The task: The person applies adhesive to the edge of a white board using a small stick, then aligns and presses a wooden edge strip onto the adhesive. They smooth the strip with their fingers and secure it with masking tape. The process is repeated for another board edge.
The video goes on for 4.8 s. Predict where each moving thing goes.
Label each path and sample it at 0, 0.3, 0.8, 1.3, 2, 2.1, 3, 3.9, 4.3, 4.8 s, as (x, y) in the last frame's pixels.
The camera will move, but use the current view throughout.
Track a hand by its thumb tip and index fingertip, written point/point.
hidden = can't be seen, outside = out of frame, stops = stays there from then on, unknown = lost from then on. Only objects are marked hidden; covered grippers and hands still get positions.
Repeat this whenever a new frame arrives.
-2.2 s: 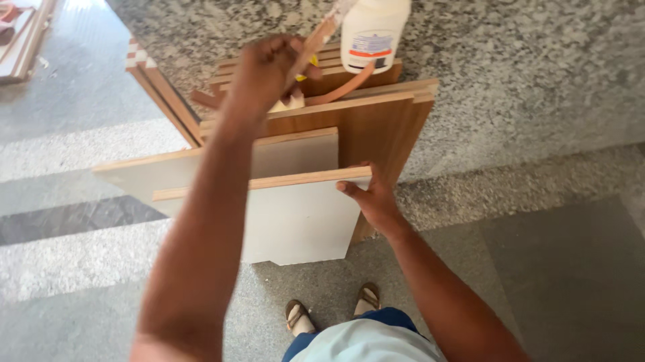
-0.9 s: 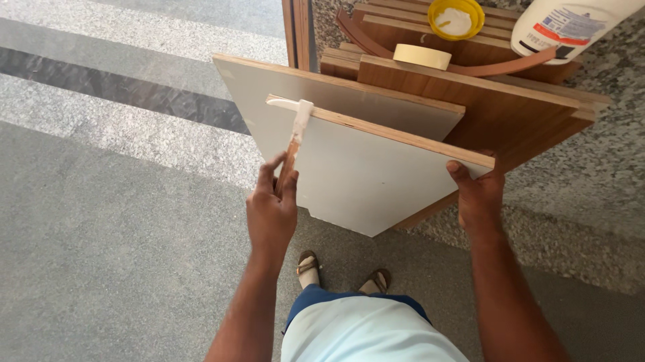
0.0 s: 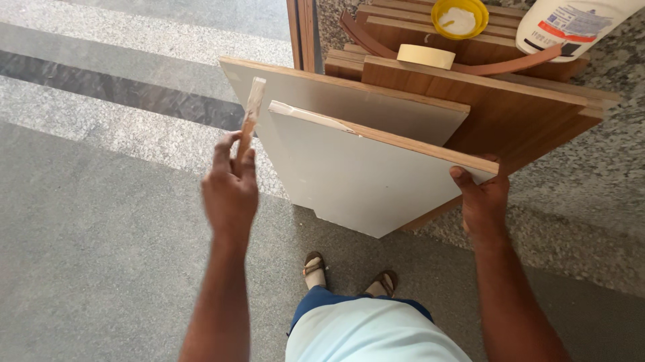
white laminated plywood board: (373, 175) (374, 173) (375, 175) (374, 178) (374, 182) (373, 182) (374, 188) (371, 183) stops
small flat glue-spreading stick: (249, 123) (305, 143) (267, 130) (325, 152) (342, 131) (337, 145) (368, 170) (412, 197) (409, 177) (412, 184)
left hand: (248, 153)/(237, 138) (308, 173)/(296, 156) (262, 155)/(253, 147) (324, 187)/(313, 170) (337, 163)/(332, 149) (335, 176)/(325, 161) (361, 202)/(352, 185) (392, 224)/(384, 206) (393, 206)/(388, 191) (401, 227)/(393, 208)
right hand: (456, 169)/(470, 162) (457, 166)/(473, 159) (456, 169)/(472, 161) (455, 176)/(465, 169) (451, 180)/(462, 173) (452, 181)/(463, 173) (449, 186)/(461, 177) (450, 184)/(460, 174) (451, 185)/(461, 174) (444, 189)/(449, 178)

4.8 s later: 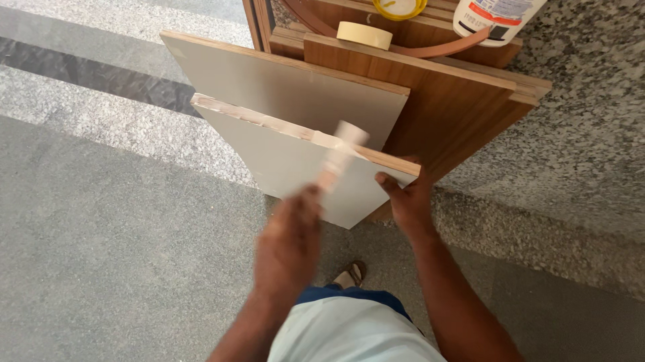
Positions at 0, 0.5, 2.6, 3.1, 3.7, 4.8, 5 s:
white laminated plywood board: (305, 168) (305, 169) (328, 176) (314, 172) (313, 178) (314, 172) (309, 166)
small flat glue-spreading stick: (334, 166) (367, 170) hidden hidden hidden hidden hidden
left hand: (320, 211)/(315, 192) (357, 208)/(349, 189) outside outside (370, 94)/(360, 106) (298, 164)/(265, 117) (413, 224)/(419, 184)
right hand: (379, 174)/(388, 164) (375, 181)/(376, 171) (366, 181)/(374, 173) (371, 181)/(373, 173) (377, 184)/(378, 174) (381, 174)/(381, 167) (380, 181)/(387, 168)

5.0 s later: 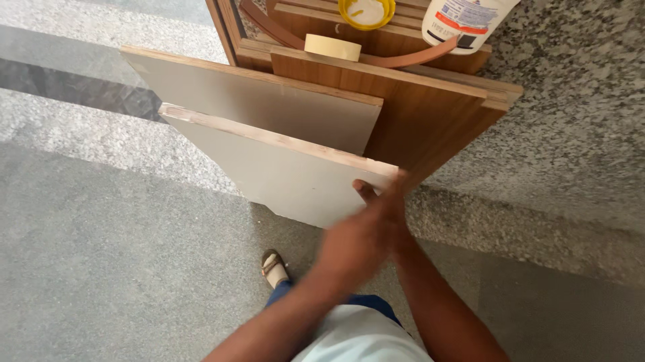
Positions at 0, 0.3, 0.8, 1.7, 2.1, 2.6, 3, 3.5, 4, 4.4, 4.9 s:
white laminated plywood board: (284, 176) (282, 173) (283, 174) (286, 173) (296, 179) (301, 178) (299, 178) (282, 177) (287, 173) (285, 168) (283, 168)
left hand: (385, 228)/(389, 188) (343, 191)/(314, 143) (344, 202)/(313, 154) (300, 202)/(322, 150) (154, 153)/(151, 105) (241, 166)/(211, 121) (237, 168)/(208, 125) (323, 188)/(300, 140) (371, 211)/(378, 166) (330, 176)/(314, 133) (317, 182)/(298, 138)
right hand: (353, 187)/(361, 173) (355, 178)/(361, 165) (355, 177)/(357, 168) (355, 183)/(360, 170) (361, 181)/(367, 169) (367, 182)/(373, 165) (366, 184)/(372, 169) (359, 181)/(365, 170) (360, 174)/(366, 166) (359, 174)/(362, 162) (358, 177)/(362, 161)

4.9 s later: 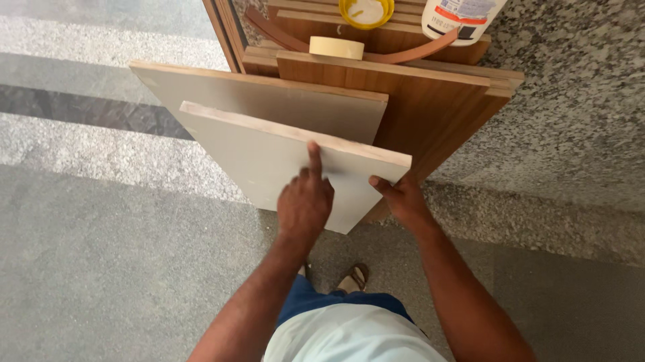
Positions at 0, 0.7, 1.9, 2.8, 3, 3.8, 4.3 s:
white laminated plywood board: (292, 171) (298, 176) (293, 174) (300, 180) (306, 180) (287, 178) (288, 177)
wood-grain edge strip: hidden (382, 62) outside (330, 134) (339, 125) (311, 150) (309, 151)
left hand: (327, 182)/(306, 140) (280, 34)/(293, 10) outside (250, 84)/(263, 72) (260, 81)/(270, 74) (207, 120)/(212, 104) (208, 123)/(214, 110)
right hand: (368, 174)/(370, 159) (375, 186)/(394, 166) (478, 186)/(432, 144) (459, 155)/(438, 144) (460, 165)/(439, 149) (429, 165)/(438, 161) (427, 167)/(432, 163)

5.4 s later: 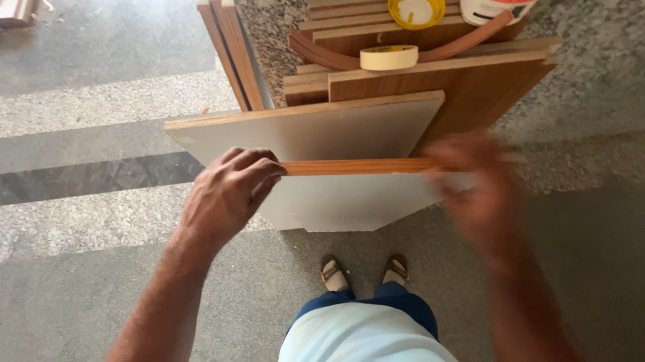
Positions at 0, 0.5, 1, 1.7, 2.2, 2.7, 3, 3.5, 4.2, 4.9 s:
white laminated plywood board: (355, 197) (345, 200) (345, 205) (360, 206) (370, 206) (361, 205) (359, 205) (358, 208) (362, 212) (356, 208)
wood-grain edge strip: (368, 166) (375, 168) (362, 177) (373, 180) (380, 177) (376, 172) (380, 173) (375, 176) stops
left hand: (281, 179)/(281, 173) (282, 184)/(279, 176) (280, 192)/(279, 185) (347, 214)/(342, 165) (369, 230)/(342, 172) (309, 210)/(265, 163) (278, 206)/(257, 161) (271, 217)/(252, 165) (277, 215)/(254, 167) (392, 225)/(390, 175)
right hand: (430, 180)/(440, 153) (323, 185)/(331, 161) (445, 191)/(444, 167) (492, 189)/(489, 167) (497, 187)/(498, 168) (489, 185)/(500, 149) (316, 257)/(323, 179) (437, 225)/(483, 164) (499, 200)/(530, 169) (509, 167)/(505, 157)

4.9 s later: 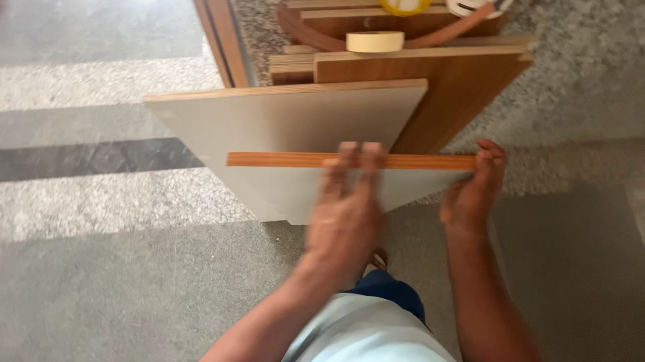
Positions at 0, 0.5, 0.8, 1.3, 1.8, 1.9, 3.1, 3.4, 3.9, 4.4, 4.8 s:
white laminated plywood board: (338, 189) (334, 188) (334, 188) (354, 186) (343, 182) (339, 182) (345, 187) (337, 188) (342, 186) (338, 183) (341, 187)
wood-grain edge strip: (355, 161) (359, 153) (361, 152) (358, 150) (360, 148) (356, 148) (363, 156) (354, 155) (358, 153) (354, 151) (348, 157)
left hand: (371, 205)/(371, 155) (383, 195)/(379, 141) (389, 195)/(388, 138) (373, 193)/(334, 138) (249, 160)/(227, 113) (243, 161)/(244, 120) (244, 167)/(252, 118) (240, 169)/(249, 123) (243, 166)/(254, 129) (241, 159)/(256, 123) (282, 114)/(287, 63)
right hand: (483, 155)/(481, 146) (485, 146)/(478, 140) (484, 147)/(483, 141) (484, 144)/(481, 138) (485, 143)/(483, 135) (485, 144)/(481, 135) (421, 201)/(469, 149) (320, 206)/(346, 146) (470, 172)/(475, 142) (469, 164)/(474, 142) (429, 180)/(436, 146)

